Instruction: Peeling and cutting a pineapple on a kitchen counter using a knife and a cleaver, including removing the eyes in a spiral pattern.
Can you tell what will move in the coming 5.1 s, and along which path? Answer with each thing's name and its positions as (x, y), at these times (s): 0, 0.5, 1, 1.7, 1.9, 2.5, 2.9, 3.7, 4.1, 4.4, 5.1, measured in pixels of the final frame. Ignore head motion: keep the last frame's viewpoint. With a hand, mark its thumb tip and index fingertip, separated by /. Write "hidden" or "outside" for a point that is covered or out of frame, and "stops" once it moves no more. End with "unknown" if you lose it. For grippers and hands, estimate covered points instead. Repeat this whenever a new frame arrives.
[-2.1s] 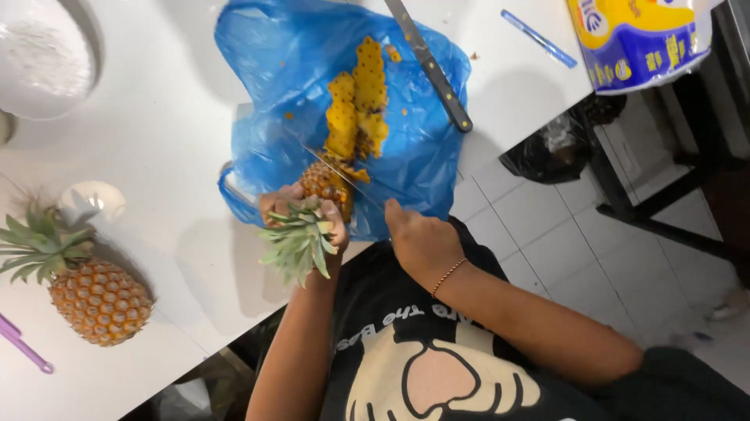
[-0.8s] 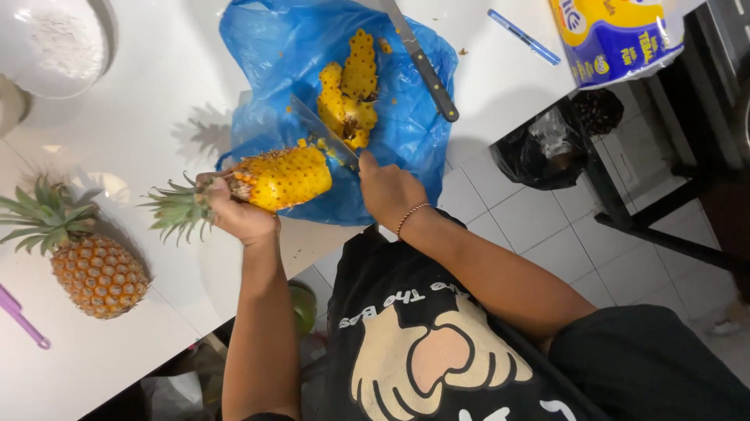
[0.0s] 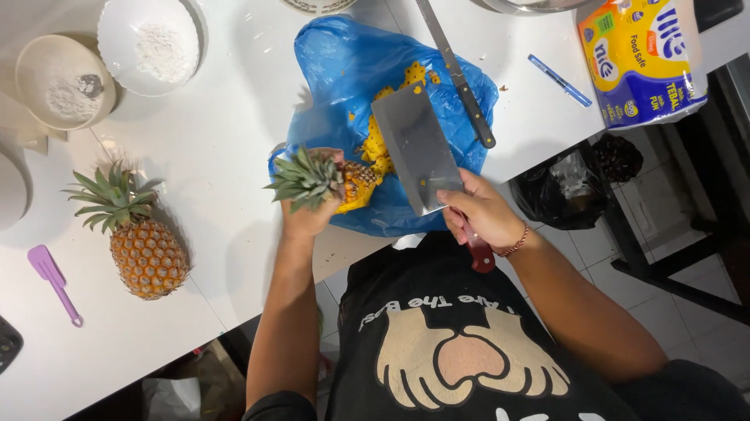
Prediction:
cleaver with red handle: (424, 161) (424, 155) (376, 207) (332, 164) (366, 194) (338, 162) (370, 179) (359, 159) (345, 148) (356, 136) (378, 173)
left hand: (335, 180)/(319, 156) (379, 204)/(317, 186) (343, 192)/(296, 190) (335, 191)/(301, 197) (339, 178)/(329, 181) (338, 173)/(327, 168) (340, 175)/(312, 175) (332, 174)/(304, 171) (334, 174)/(320, 170) (328, 173)/(308, 171) (317, 177)/(291, 172)
right hand: (443, 194)/(430, 186) (451, 198)/(450, 191) (414, 246)/(417, 236) (384, 213)/(383, 202) (406, 232)/(403, 222) (389, 215)/(386, 198) (408, 234)/(403, 206) (395, 217)/(395, 190) (391, 209)/(389, 186) (392, 191)/(392, 172) (402, 222)/(406, 216)

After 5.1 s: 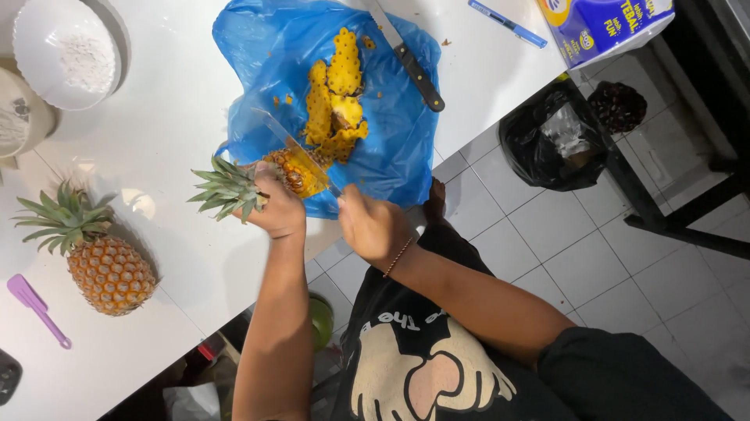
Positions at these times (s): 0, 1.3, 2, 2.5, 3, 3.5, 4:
cleaver with red handle: (306, 158) (274, 134) (286, 146) (283, 123) (309, 142) (293, 126) (295, 120)
left hand: (261, 172)/(231, 170) (266, 171)/(220, 194) (267, 170)/(222, 191) (281, 177)/(235, 200) (276, 164)/(231, 194) (272, 161)/(226, 185) (268, 162)/(232, 172)
right hand: (341, 206)/(346, 199) (325, 183)/(327, 171) (336, 190)/(333, 172) (338, 177)/(331, 149) (347, 183)/(347, 162) (330, 165)/(332, 143) (332, 162)/(340, 147)

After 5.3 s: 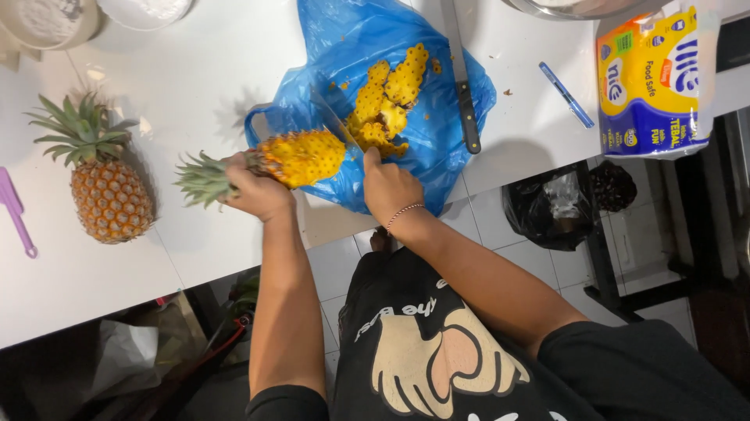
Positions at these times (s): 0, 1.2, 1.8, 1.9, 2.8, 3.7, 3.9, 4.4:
partly peeled pineapple: (279, 163) (263, 160) (276, 155) (276, 157) (284, 150) (295, 143) (308, 136) (309, 130)
cleaver with red handle: (343, 127) (416, 197) (373, 163) (371, 162) (296, 163) (295, 153) (299, 142) (300, 111)
left hand: (249, 150)/(255, 156) (283, 196)/(244, 122) (283, 146)/(263, 132) (275, 141)/(263, 133) (280, 146)/(272, 145) (279, 142)/(276, 122) (301, 143)/(270, 120) (300, 131)/(296, 118)
right hand: (372, 175)/(377, 153) (402, 239)/(411, 225) (372, 215)/(392, 203) (370, 214)/(387, 205) (315, 230)/(315, 219) (321, 221)/(317, 207) (321, 221)/(316, 208) (328, 202)/(321, 190)

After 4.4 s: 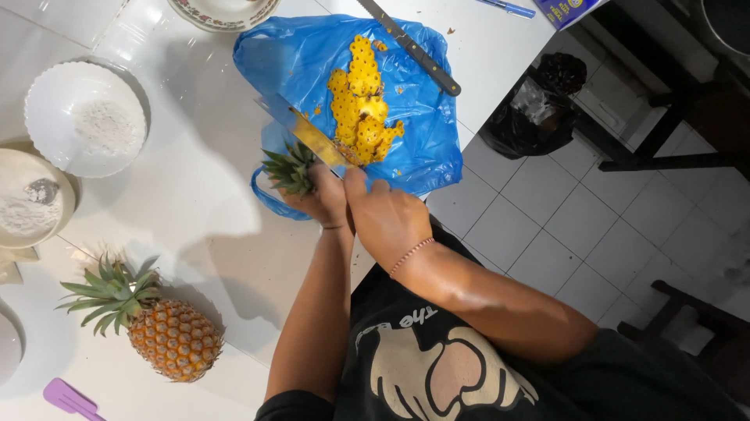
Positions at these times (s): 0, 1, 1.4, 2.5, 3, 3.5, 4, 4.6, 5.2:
partly peeled pineapple: (309, 166) (309, 158) (327, 163) (321, 157) (318, 168) (321, 168) (321, 163) stops
cleaver with red handle: (309, 137) (325, 131) (351, 133) (329, 114) (360, 137) (353, 149) (356, 148) (356, 137) (348, 131)
left hand: (303, 171)/(293, 163) (319, 162)/(313, 171) (321, 154)/(316, 177) (319, 156)/(313, 165) (316, 163)/(311, 173) (318, 168)/(314, 172) (315, 162)/(306, 163) (330, 159)/(276, 163) (324, 158)/(314, 173)
right hand: (379, 199)/(366, 192) (374, 188)/(367, 170) (392, 197)/(387, 172) (376, 181)/(375, 148) (393, 191)/(396, 168) (388, 205)/(390, 182) (388, 196)/(390, 172) (387, 194)/(389, 170) (384, 188)/(382, 163)

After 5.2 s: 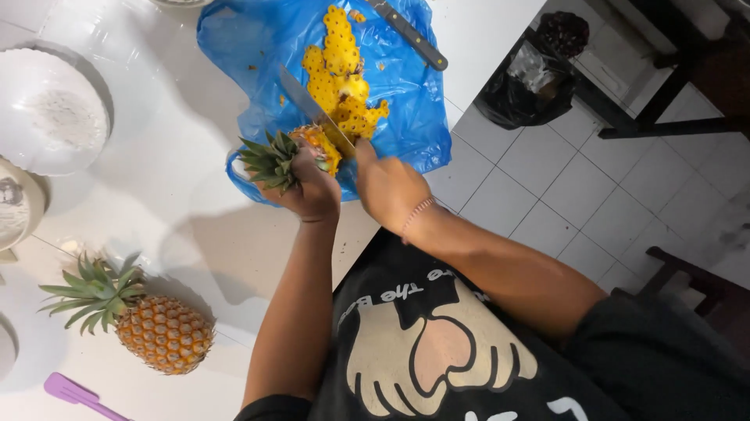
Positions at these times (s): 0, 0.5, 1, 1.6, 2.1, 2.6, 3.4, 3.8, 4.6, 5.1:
partly peeled pineapple: (299, 154) (293, 152) (294, 156) (295, 161) (288, 166) (287, 171) (264, 180) (275, 172) (279, 159) (279, 156)
cleaver with red handle: (322, 117) (310, 120) (332, 137) (324, 128) (331, 128) (316, 123) (340, 123) (322, 144) (302, 156) (296, 134)
left hand: (297, 149)/(287, 166) (291, 147)/(295, 170) (289, 148)/(289, 171) (286, 154)/(283, 177) (278, 160)/(273, 175) (265, 168)/(261, 180) (223, 179)/(246, 189) (261, 163)/(240, 162) (262, 148)/(250, 157) (272, 144)/(237, 151)
right hand: (365, 177)/(362, 150) (358, 173)/(354, 147) (376, 185)/(377, 149) (358, 175)/(357, 156) (359, 175)/(368, 152) (350, 170)/(352, 142) (371, 183)/(379, 167) (364, 215)/(363, 199) (350, 231)/(348, 217) (339, 208)/(334, 182)

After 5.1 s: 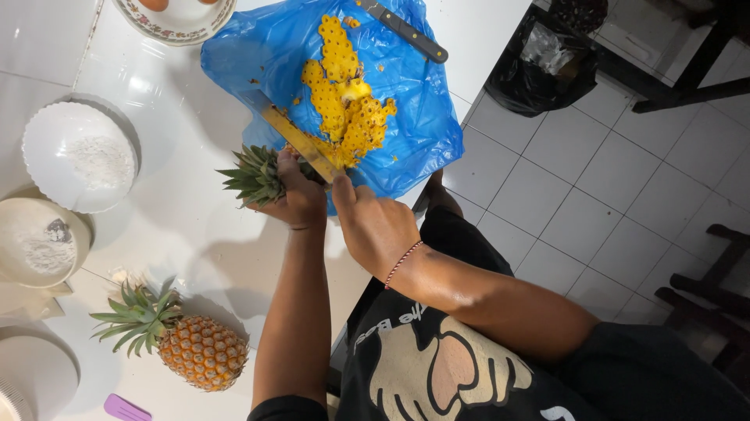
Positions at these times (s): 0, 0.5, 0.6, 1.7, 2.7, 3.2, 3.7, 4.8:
partly peeled pineapple: (293, 166) (299, 166) (293, 167) (285, 170) (295, 160) (296, 157) (292, 154) (314, 155)
cleaver with red handle: (301, 140) (317, 123) (369, 70) (362, 147) (314, 155) (291, 125) (332, 139) (337, 136)
left hand: (285, 155)/(253, 166) (285, 156)/(249, 162) (282, 159)/(247, 165) (279, 195)/(265, 177) (300, 157)/(294, 172) (305, 147)/(306, 161) (304, 146)/(303, 164) (318, 142)/(306, 165)
right hand: (351, 210)/(344, 184) (369, 197)/(370, 176) (405, 154)/(410, 130) (398, 192)/(397, 177) (377, 203)/(368, 184) (358, 175)/(352, 158) (376, 189)/(374, 165) (383, 183)/(381, 156)

